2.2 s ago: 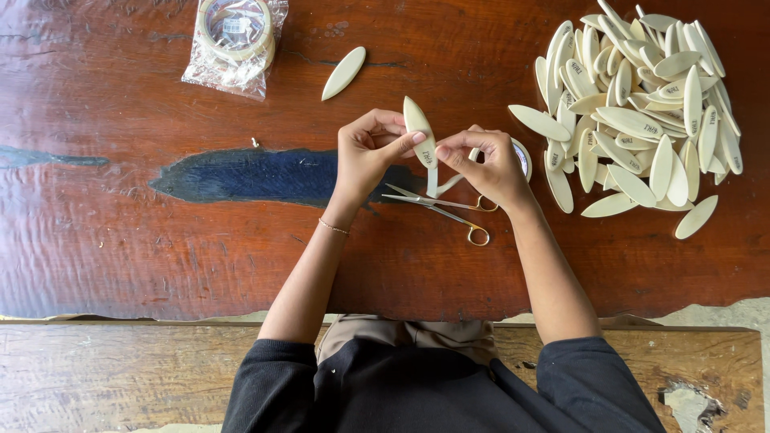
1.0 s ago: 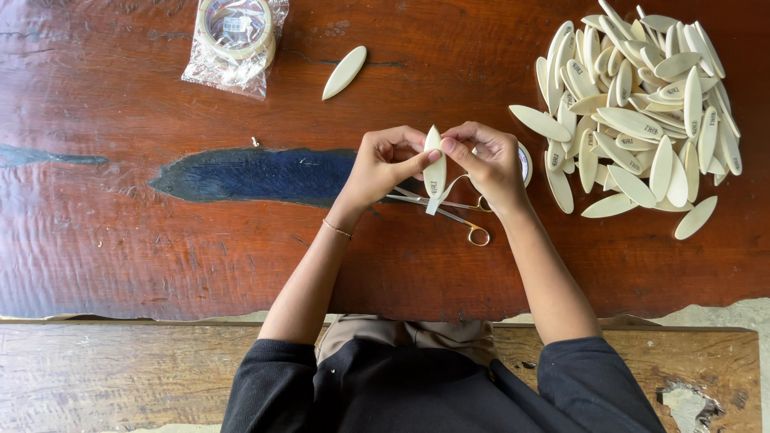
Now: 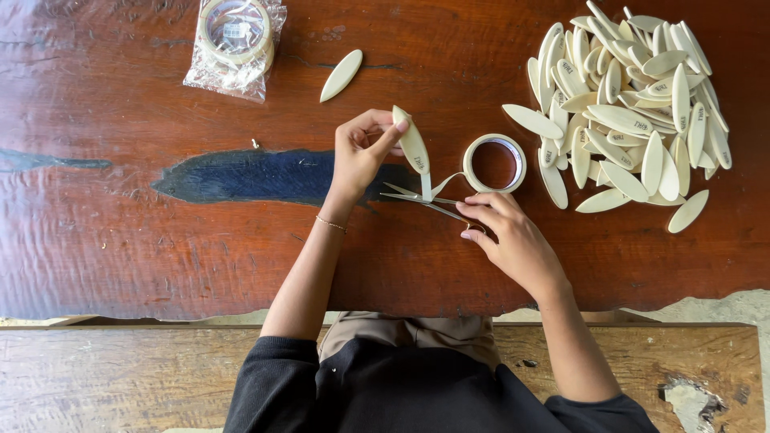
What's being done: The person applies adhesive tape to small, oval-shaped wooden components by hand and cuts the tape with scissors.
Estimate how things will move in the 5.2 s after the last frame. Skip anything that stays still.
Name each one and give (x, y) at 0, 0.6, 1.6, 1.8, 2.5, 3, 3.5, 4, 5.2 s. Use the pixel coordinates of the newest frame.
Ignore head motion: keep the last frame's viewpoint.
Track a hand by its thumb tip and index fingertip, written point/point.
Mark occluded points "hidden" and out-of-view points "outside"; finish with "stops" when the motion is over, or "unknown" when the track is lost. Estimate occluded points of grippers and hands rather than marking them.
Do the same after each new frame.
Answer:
oval wooden piece: (411, 140) (399, 133) (395, 127) (401, 131) (406, 133) (409, 139) (406, 140) (408, 141) (419, 134)
gold-handled scissors: (443, 207) (459, 231) (479, 268) (478, 267) (440, 152) (434, 157) (434, 157) (443, 139) (436, 223)
left hand: (409, 126)/(408, 123) (393, 116)/(387, 101) (388, 108)/(385, 98) (395, 112)/(392, 101) (399, 113)/(397, 109) (404, 119)/(403, 115) (404, 121)/(403, 116) (404, 124)/(403, 118) (404, 129)/(400, 120)
right hand: (466, 234)/(460, 215) (484, 259)/(480, 236) (509, 291)/(509, 280) (514, 294)/(513, 281) (444, 201)/(444, 185) (441, 205)/(448, 196) (443, 203)/(452, 201) (447, 186)/(454, 194) (459, 230)/(458, 227)

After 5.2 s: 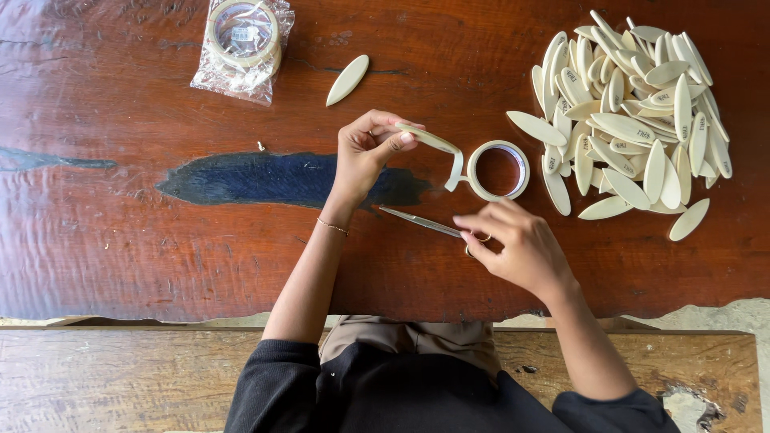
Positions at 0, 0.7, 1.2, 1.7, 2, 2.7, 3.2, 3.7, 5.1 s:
oval wooden piece: (427, 138) (437, 151) (424, 127) (407, 128) (408, 130) (391, 118) (375, 118) stops
gold-handled scissors: (442, 227) (441, 227) (441, 227) (441, 227) (441, 227) (441, 227) (446, 235) (448, 223) (440, 194)
left hand: (412, 133)/(408, 124) (425, 144)/(421, 132) (415, 125)/(437, 112) (419, 126)/(422, 130) (416, 126)/(423, 129) (398, 114)/(404, 116) (406, 130)/(392, 111) (398, 125)/(388, 104) (403, 133)/(389, 102)
right hand: (465, 234)/(463, 232) (452, 148)/(447, 94) (437, 150)/(443, 128) (437, 159)/(438, 151) (438, 157)/(437, 156) (470, 174)/(473, 171) (479, 264)/(474, 247) (452, 274)/(449, 260) (451, 234)/(451, 239)

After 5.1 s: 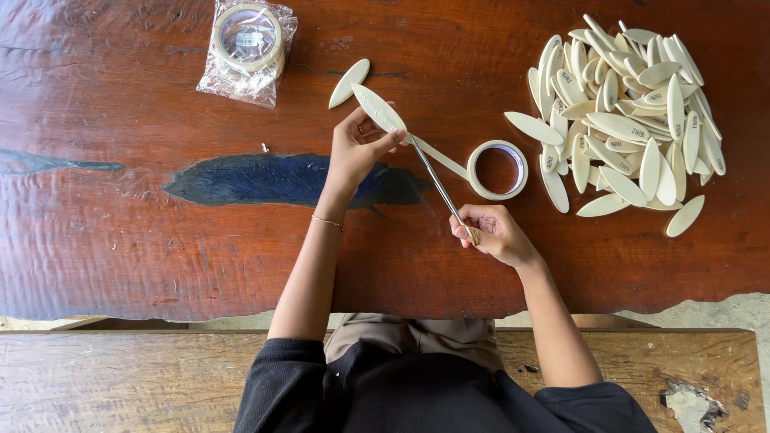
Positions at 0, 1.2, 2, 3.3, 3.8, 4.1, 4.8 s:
oval wooden piece: (380, 113) (377, 112) (368, 106) (371, 110) (365, 107) (343, 103) (375, 112)
gold-handled scissors: (443, 192) (439, 191) (441, 192) (427, 191) (425, 190) (408, 211) (399, 226)
left hand: (406, 133)/(392, 103) (404, 131)/(388, 104) (392, 130)/(390, 111) (395, 127)/(393, 112) (391, 125)/(389, 110) (369, 109)/(365, 95) (384, 110)/(378, 94)
right hand: (454, 231)/(454, 236) (446, 229)/(449, 237) (448, 228)/(452, 239) (433, 230)/(437, 240) (432, 227)/(432, 236) (431, 249)/(432, 227) (429, 218)/(424, 215)

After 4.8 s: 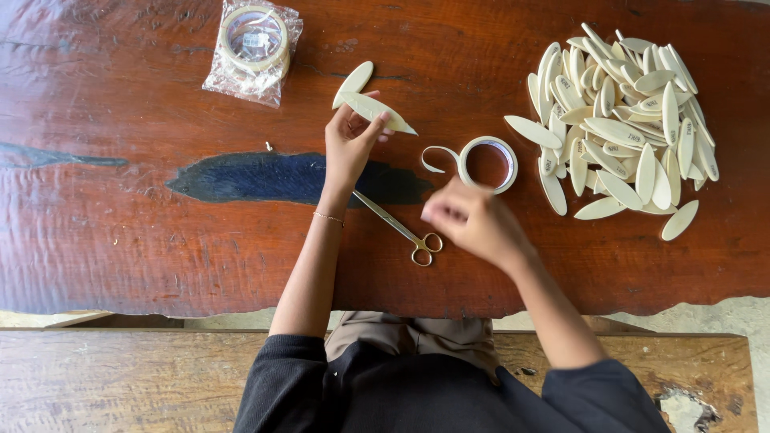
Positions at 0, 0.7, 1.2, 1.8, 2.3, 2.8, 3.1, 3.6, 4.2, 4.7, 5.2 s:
oval wooden piece: (378, 113) (423, 142) (440, 153) (441, 155) stops
left hand: (387, 112)/(381, 96) (416, 132)/(422, 124) (429, 147)/(444, 130) (430, 145)/(443, 134) (430, 141)/(444, 134) (428, 142)/(442, 133) (428, 144)/(442, 130) (426, 147)/(443, 132) (428, 150)/(443, 136) (431, 148)/(444, 136) (432, 144)/(445, 136)
right hand: (430, 218)/(425, 215) (437, 153)/(441, 154) (437, 145)/(443, 153) stops

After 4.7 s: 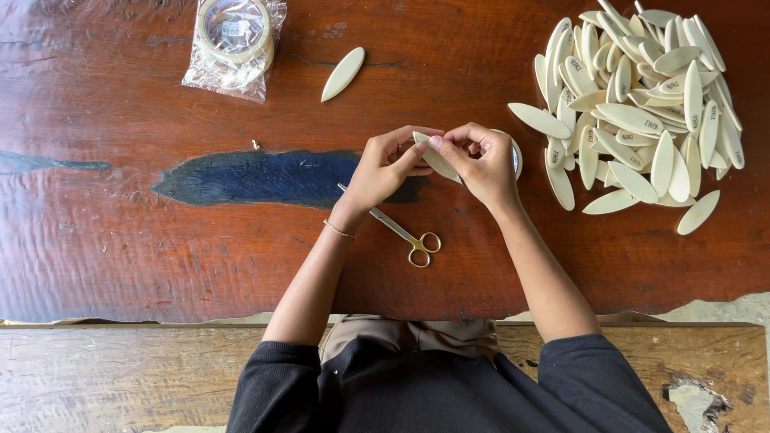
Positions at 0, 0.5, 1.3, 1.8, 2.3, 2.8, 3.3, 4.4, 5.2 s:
oval wooden piece: (438, 156) (438, 156) (434, 158) (435, 145) (436, 145) (436, 146) (433, 149) (438, 144) (431, 142)
left hand: (426, 144)/(441, 130) (426, 141)/(442, 130) (430, 133)/(438, 152) (423, 137)/(433, 132) (424, 134)/(439, 128) (426, 137)/(439, 128) (420, 136)/(434, 133) (437, 143)/(440, 128) (426, 134)/(437, 125)

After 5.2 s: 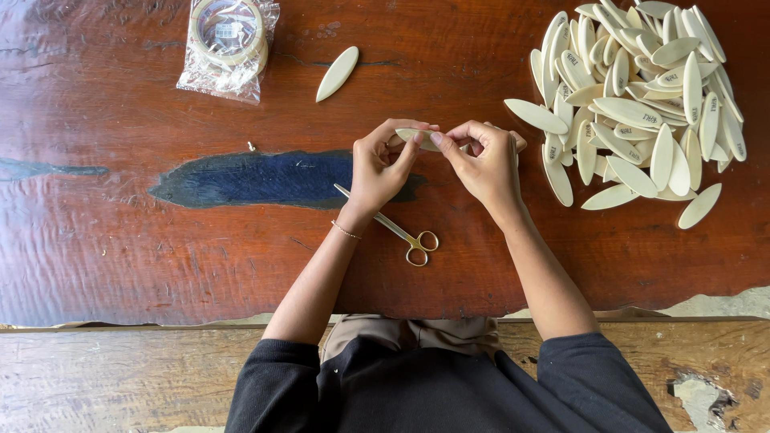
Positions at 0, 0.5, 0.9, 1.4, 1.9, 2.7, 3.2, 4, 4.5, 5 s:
oval wooden piece: (425, 141) (420, 139) (415, 140) (417, 139) (413, 142) (412, 141) (413, 140) (412, 146) stops
left hand: (419, 133)/(430, 123) (422, 133)/(422, 125) (421, 133)/(417, 127) (421, 133)/(418, 125) (423, 139)/(415, 128) (424, 141)/(415, 132) (423, 138)/(414, 130) (421, 144)/(413, 134) (416, 149)/(420, 142) (419, 143)/(423, 139)
right hand: (434, 136)/(442, 147) (432, 141)/(445, 149) (438, 134)/(442, 144) (432, 133)/(448, 127) (432, 140)/(434, 135) (437, 137)/(435, 135) (440, 137)/(435, 136) (437, 140)/(434, 142) (427, 146)/(435, 138) (439, 143)/(439, 131)

